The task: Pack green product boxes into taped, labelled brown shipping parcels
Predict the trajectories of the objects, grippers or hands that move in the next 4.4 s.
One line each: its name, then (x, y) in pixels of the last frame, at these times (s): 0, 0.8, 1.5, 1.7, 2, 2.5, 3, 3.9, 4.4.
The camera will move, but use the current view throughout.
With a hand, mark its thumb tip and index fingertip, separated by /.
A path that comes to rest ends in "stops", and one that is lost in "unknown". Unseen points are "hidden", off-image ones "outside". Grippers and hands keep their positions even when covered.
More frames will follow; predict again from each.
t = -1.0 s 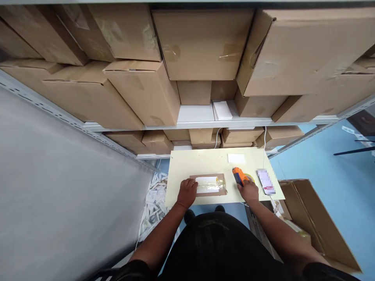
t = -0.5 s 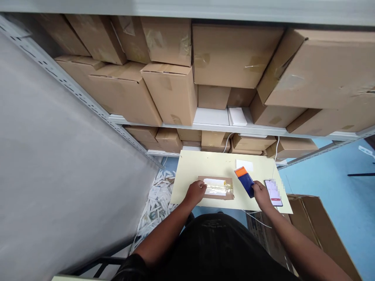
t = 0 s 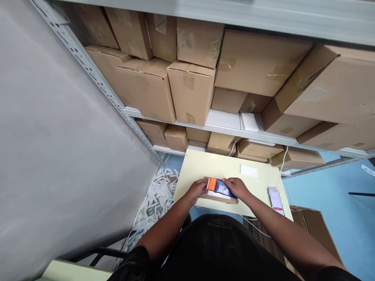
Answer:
small brown shipping parcel: (218, 194) (218, 194) (219, 193) (220, 193) (222, 191) (226, 188) (224, 187) (227, 189) (229, 178)
orange and blue tape dispenser: (219, 187) (222, 189) (220, 187) (221, 188) (231, 189) (258, 197) (256, 206) (256, 191) (254, 191)
left hand: (210, 180)/(211, 183) (191, 182)/(193, 184) (205, 198)/(210, 181) (211, 200)/(211, 180) (211, 197)/(211, 178) (212, 196)/(211, 178) (212, 197)/(211, 178) (209, 187)/(208, 184) (208, 182)/(208, 180)
right hand: (222, 178)/(229, 189) (223, 181)/(231, 191) (221, 179)/(227, 188) (220, 179)/(227, 187) (228, 179)/(236, 189) (254, 189)/(262, 199) (257, 195)/(256, 204) (237, 185)/(237, 189) (248, 195)/(253, 193)

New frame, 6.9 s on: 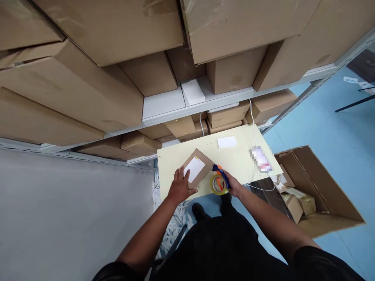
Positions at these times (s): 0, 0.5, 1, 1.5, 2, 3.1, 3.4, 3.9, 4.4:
orange and blue tape dispenser: (220, 180) (217, 165) (218, 165) (220, 165) (220, 171) (230, 173) (223, 193) (215, 197) (220, 176)
left hand: (195, 191)/(189, 170) (206, 187)/(198, 168) (208, 186)/(199, 167) (196, 175)/(189, 158) (201, 184)/(191, 166) (201, 187)/(198, 167) (205, 185)/(199, 166) (208, 184)/(201, 166) (199, 190)/(198, 172)
right hand: (223, 170)/(217, 176) (217, 157)/(215, 164) unknown

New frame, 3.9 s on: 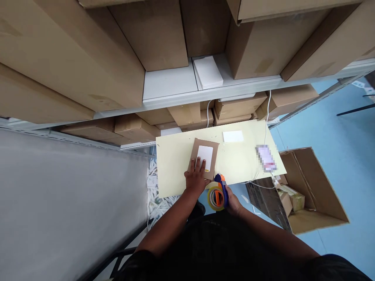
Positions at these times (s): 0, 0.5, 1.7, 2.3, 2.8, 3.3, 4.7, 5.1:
small brown shipping parcel: (204, 158) (194, 158) (190, 160) (193, 158) (194, 154) stops
orange and blue tape dispenser: (218, 194) (224, 172) (219, 167) (220, 186) (218, 157) hidden (229, 202) (193, 201)
left hand: (210, 179)/(205, 159) (201, 185)/(202, 166) (189, 177)/(188, 157) (195, 170)/(187, 155) (198, 178)/(192, 157) (200, 177)/(193, 157) stops
right hand: (225, 184)/(217, 187) (227, 163)/(223, 168) (219, 158)/(217, 164) (223, 176)/(217, 181) (221, 148)/(217, 154) unknown

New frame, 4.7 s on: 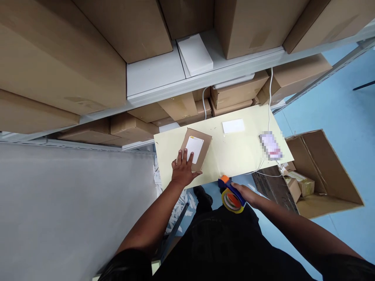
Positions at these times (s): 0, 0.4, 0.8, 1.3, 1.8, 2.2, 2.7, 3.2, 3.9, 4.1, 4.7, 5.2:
small brown shipping parcel: (195, 150) (195, 150) (195, 150) (195, 151) (197, 155) (200, 156) (203, 156) (206, 158) (205, 164) stops
orange and blue tape dispenser: (232, 195) (196, 196) (219, 192) (240, 151) (147, 72) (149, 70) (147, 66) stops
left hand: (201, 172)/(192, 153) (201, 171)/(192, 153) (202, 171)/(192, 153) (196, 174)/(194, 156) (191, 183)/(193, 161) (188, 176)/(184, 160) (182, 160)/(183, 154) (185, 171)/(184, 167) (216, 136)/(216, 139) (224, 133)/(224, 132) (231, 130)/(231, 129) (230, 126)/(230, 126)
right hand: (230, 182)/(227, 192) (185, 189)/(187, 186) (214, 183)/(220, 192) (243, 149)/(251, 158) (141, 81)/(156, 73) (152, 94)/(156, 76) (208, 145)/(212, 147) (219, 163)/(224, 163) (237, 160)/(239, 165) (240, 156)/(241, 160) stops

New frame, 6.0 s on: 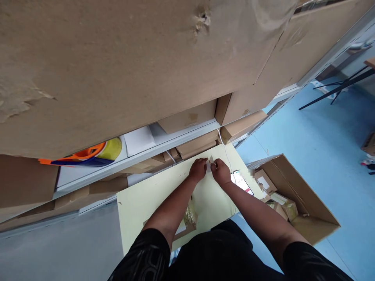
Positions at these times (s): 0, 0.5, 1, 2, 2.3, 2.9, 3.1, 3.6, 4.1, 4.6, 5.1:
white shipping label: (210, 164) (221, 171) (204, 186) outside outside outside outside outside (133, 246) (141, 260) (142, 248)
left hand: (206, 164)/(208, 158) (205, 169)/(210, 161) (182, 178)/(188, 187) outside outside outside outside outside outside outside unknown
right hand: (213, 164)/(213, 164) (226, 177)/(225, 184) (215, 192)/(217, 198) outside outside outside outside outside outside/(139, 277) (141, 270)/(143, 276) (134, 269)/(139, 271)

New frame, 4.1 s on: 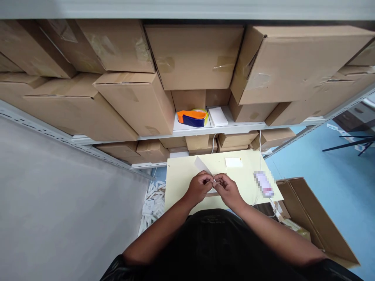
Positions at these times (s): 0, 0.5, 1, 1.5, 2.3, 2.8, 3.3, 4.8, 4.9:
small brown shipping parcel: (212, 192) (212, 192) (212, 192) (212, 192) (212, 192) (210, 185) (210, 185) (285, 182) (295, 188)
white shipping label: (204, 169) (202, 184) (201, 179) (203, 181) (213, 186) (212, 184) (211, 185) (305, 183) (317, 190)
left hand: (213, 183)/(213, 184) (188, 191)/(188, 193) unknown
right hand: (213, 183)/(212, 181) (213, 178)/(212, 183) (207, 178)/(207, 182) (207, 177)/(209, 181) (224, 185)/(226, 187) (223, 183)/(225, 183) (225, 183)/(227, 180) (343, 202)/(325, 198) (357, 213)/(338, 207)

